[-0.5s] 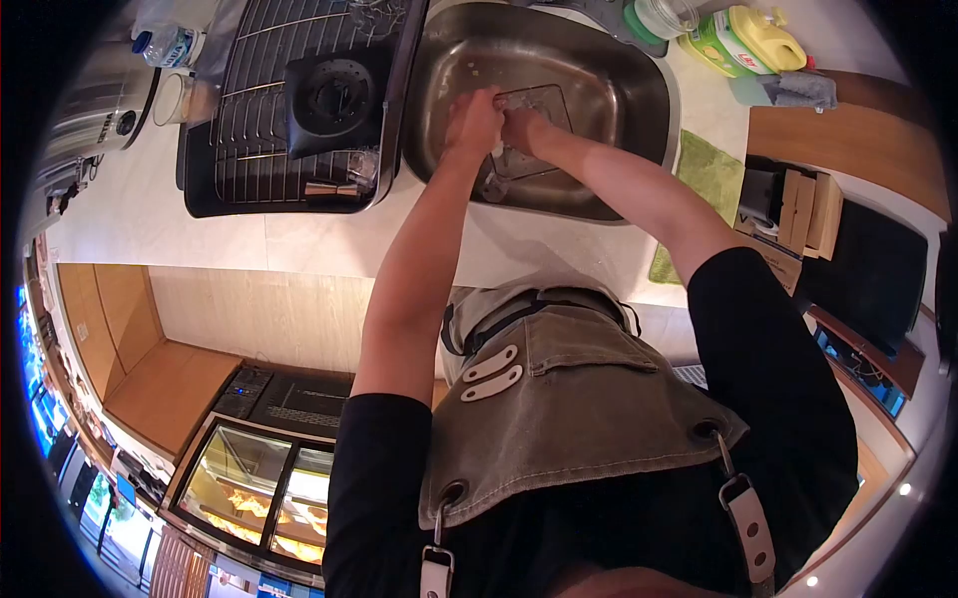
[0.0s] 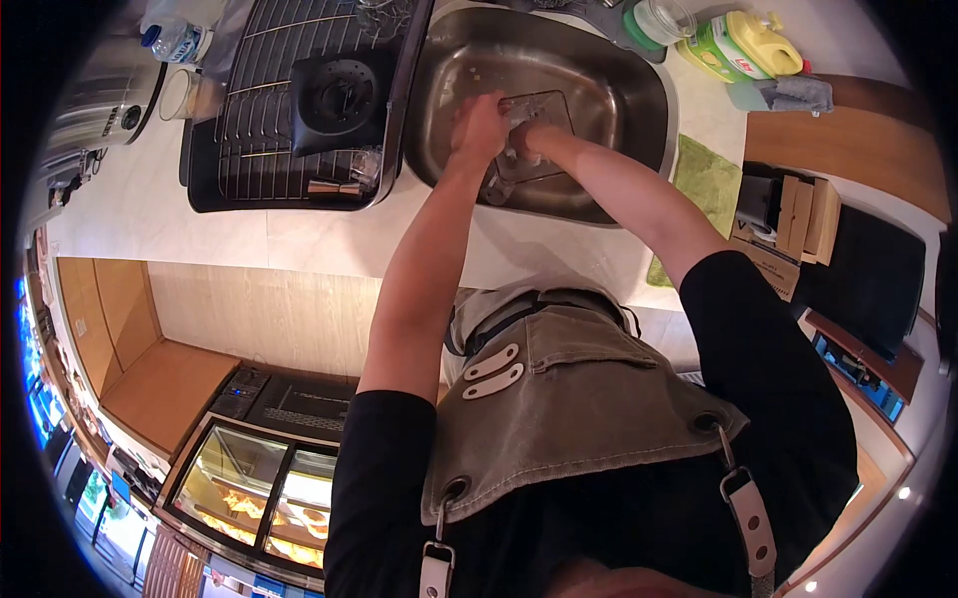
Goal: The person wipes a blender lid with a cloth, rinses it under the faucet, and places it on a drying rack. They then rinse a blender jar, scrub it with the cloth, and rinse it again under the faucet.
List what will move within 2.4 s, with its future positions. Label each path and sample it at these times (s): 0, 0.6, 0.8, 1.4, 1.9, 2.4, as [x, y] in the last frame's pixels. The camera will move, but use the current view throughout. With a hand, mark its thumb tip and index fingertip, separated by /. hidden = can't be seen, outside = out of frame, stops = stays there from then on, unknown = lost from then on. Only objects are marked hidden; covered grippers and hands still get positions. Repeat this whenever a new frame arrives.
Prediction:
clear plastic blender jar: [531, 139] [532, 137] [527, 135] [519, 135] [513, 114] [499, 118]
left hand: [500, 114]/[503, 99] [501, 110]/[501, 98] [497, 113]/[501, 101] [506, 139]/[489, 136] [486, 86]/[487, 80] [470, 107]/[463, 98]
right hand: [531, 163]/[529, 157] [516, 158]/[510, 152] [509, 169]/[502, 164] [472, 124]/[466, 129] [490, 118]/[476, 115] [472, 102]/[454, 100]

